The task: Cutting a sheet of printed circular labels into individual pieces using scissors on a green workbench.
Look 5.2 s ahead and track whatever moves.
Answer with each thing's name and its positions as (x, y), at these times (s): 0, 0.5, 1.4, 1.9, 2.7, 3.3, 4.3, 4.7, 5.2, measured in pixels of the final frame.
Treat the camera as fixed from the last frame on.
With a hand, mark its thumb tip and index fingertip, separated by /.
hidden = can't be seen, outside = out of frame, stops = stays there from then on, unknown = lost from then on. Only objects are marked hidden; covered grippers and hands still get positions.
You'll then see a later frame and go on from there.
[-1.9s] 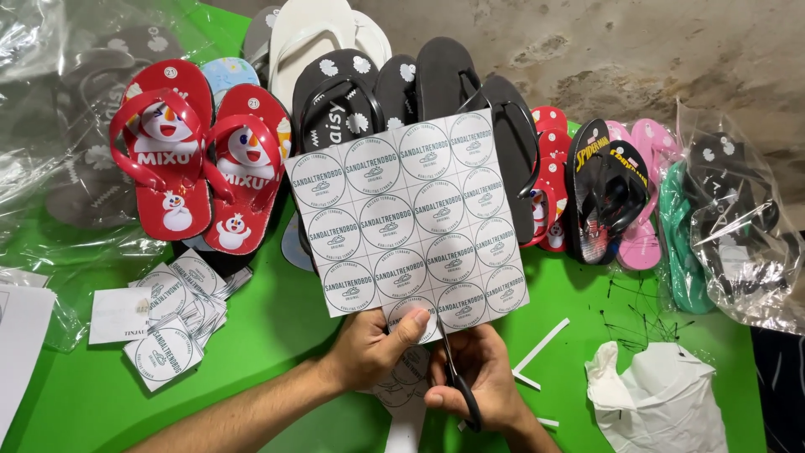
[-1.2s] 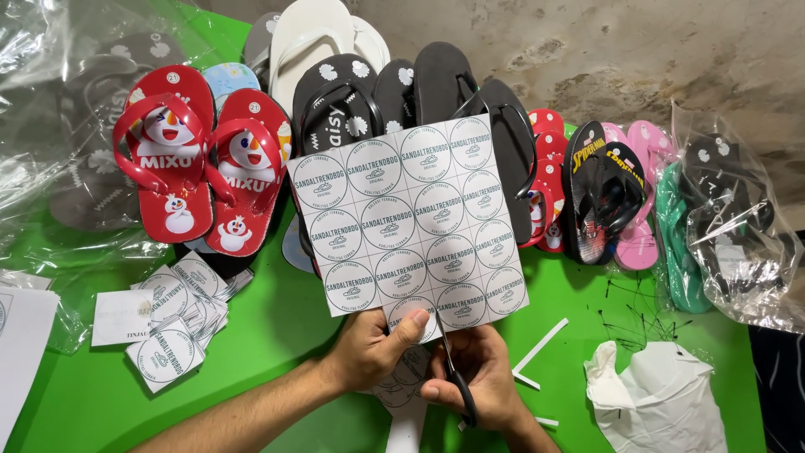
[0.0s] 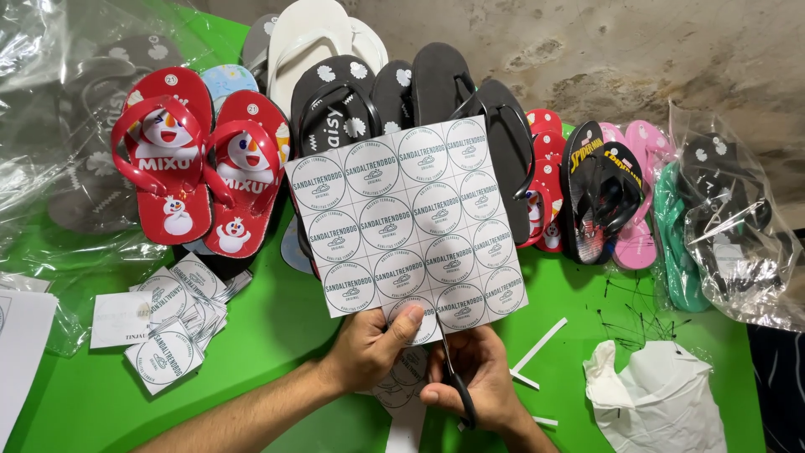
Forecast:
sheet of printed circular labels: (407, 229) (414, 233) (412, 233) (412, 231) (418, 236) stops
left hand: (420, 312)/(392, 348) (422, 317)/(401, 348) (421, 316)/(401, 347) (421, 316)/(402, 347) (426, 321)/(404, 352) stops
right hand: (424, 393)/(437, 327) (425, 390)/(435, 349) (422, 388)/(448, 355) (425, 388)/(448, 348) (424, 385)/(434, 343) (421, 383)/(432, 334) (427, 383)/(430, 325) stops

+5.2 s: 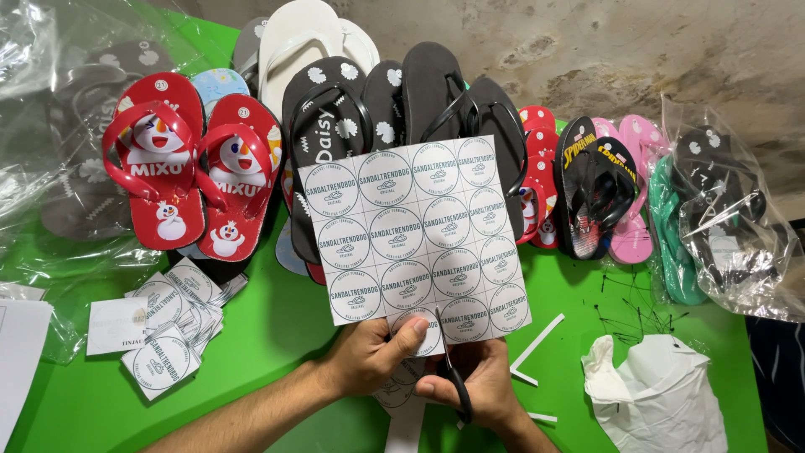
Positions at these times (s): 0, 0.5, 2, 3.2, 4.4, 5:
black-handled scissors: (452, 371) (453, 372) (452, 370) (451, 371) (488, 363) (479, 365)
left hand: (423, 325)/(403, 355) (425, 327)/(400, 356) (425, 327)/(398, 355) (425, 327)/(405, 357) (371, 316)/(410, 276) (393, 301)/(397, 331)
right hand: (420, 382)/(430, 323) (424, 382)/(434, 306) (420, 378)/(432, 308) (420, 377)/(439, 298) (459, 372)/(464, 283) (451, 389)/(462, 360)

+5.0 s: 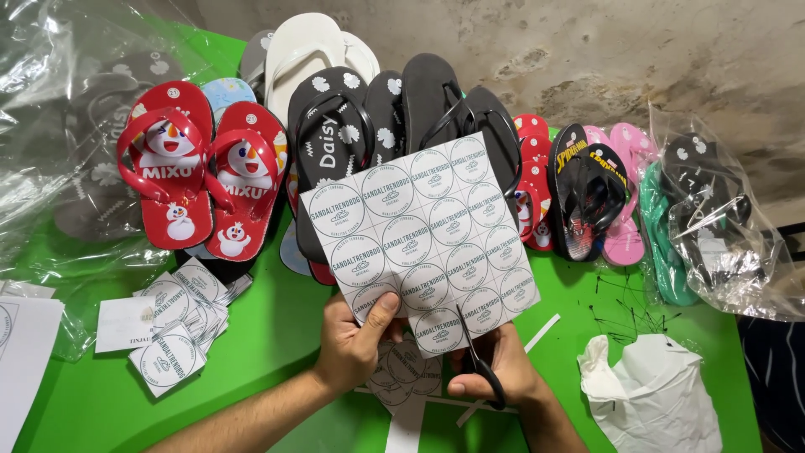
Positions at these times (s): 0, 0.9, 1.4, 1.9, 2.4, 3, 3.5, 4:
sheet of printed circular labels: (420, 243) (410, 256) (415, 240) (410, 235) (410, 253) (391, 246) stops
black-handled scissors: (477, 360) (483, 393) (483, 386) (525, 330) (526, 323) (515, 322) (478, 343) (466, 339)
left hand: (393, 298)/(397, 328) (366, 298)/(363, 251) (360, 296)/(353, 249) (410, 333)/(419, 308) (426, 334)/(425, 374) (402, 315)/(440, 337) (407, 322)/(436, 355) (404, 316)/(405, 362)
right hand: (449, 384)/(460, 356) (496, 437)/(434, 412) (484, 429)/(422, 386) (512, 348)/(489, 283) (512, 337)/(496, 280) (489, 328)/(488, 298) (446, 355)/(460, 319) (437, 352)/(444, 303)

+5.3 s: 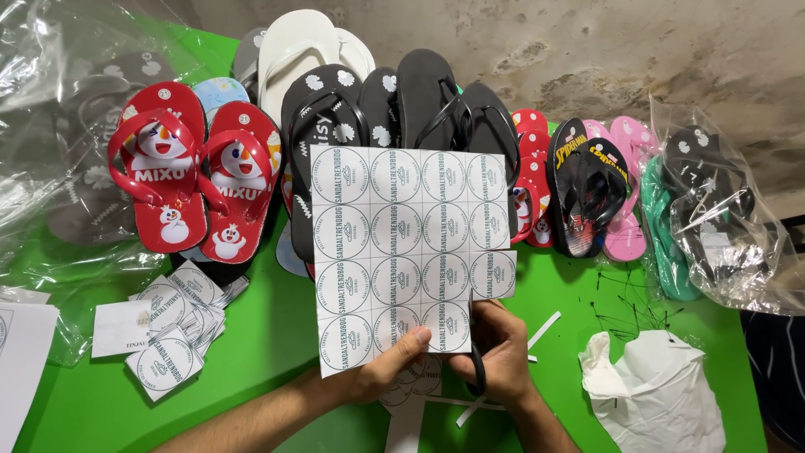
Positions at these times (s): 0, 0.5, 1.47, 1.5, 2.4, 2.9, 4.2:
left hand: (428, 328)/(457, 315) (429, 336)/(417, 367) (429, 336)/(418, 369) (429, 336)/(418, 369) (428, 336)/(420, 363) (428, 340)/(421, 367) (431, 344)/(442, 364)
right hand: (445, 355)/(448, 310) (447, 351)/(455, 308) (450, 349)/(463, 312) (451, 349)/(466, 314) (447, 344)/(462, 309) (452, 349)/(464, 316) (457, 357)/(473, 317)

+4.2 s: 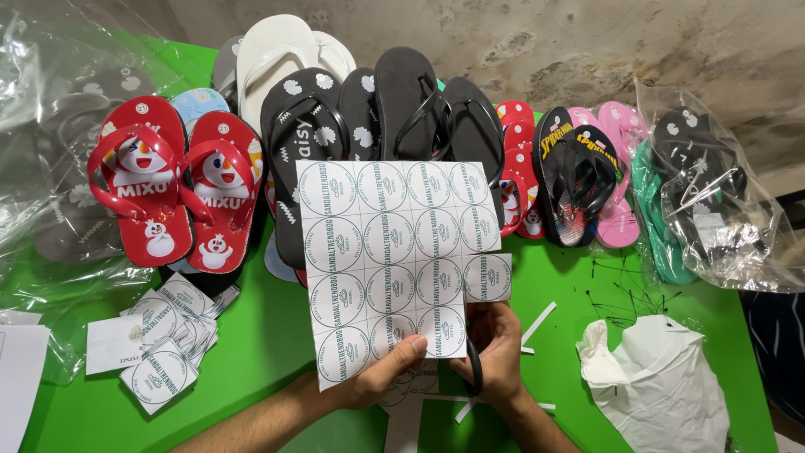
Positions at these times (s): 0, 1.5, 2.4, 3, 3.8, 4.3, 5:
left hand: (422, 343)/(435, 362) (424, 344)/(437, 351) (426, 345)/(430, 362) (425, 350)/(404, 372) (425, 349)/(415, 364) (425, 352)/(410, 371) (426, 353)/(410, 374)
right hand: (447, 355)/(463, 313) (438, 342)/(457, 308) (437, 347)/(459, 307) (437, 348)/(455, 295) (436, 346)/(450, 295) (440, 345)/(457, 293) (435, 344)/(456, 286)

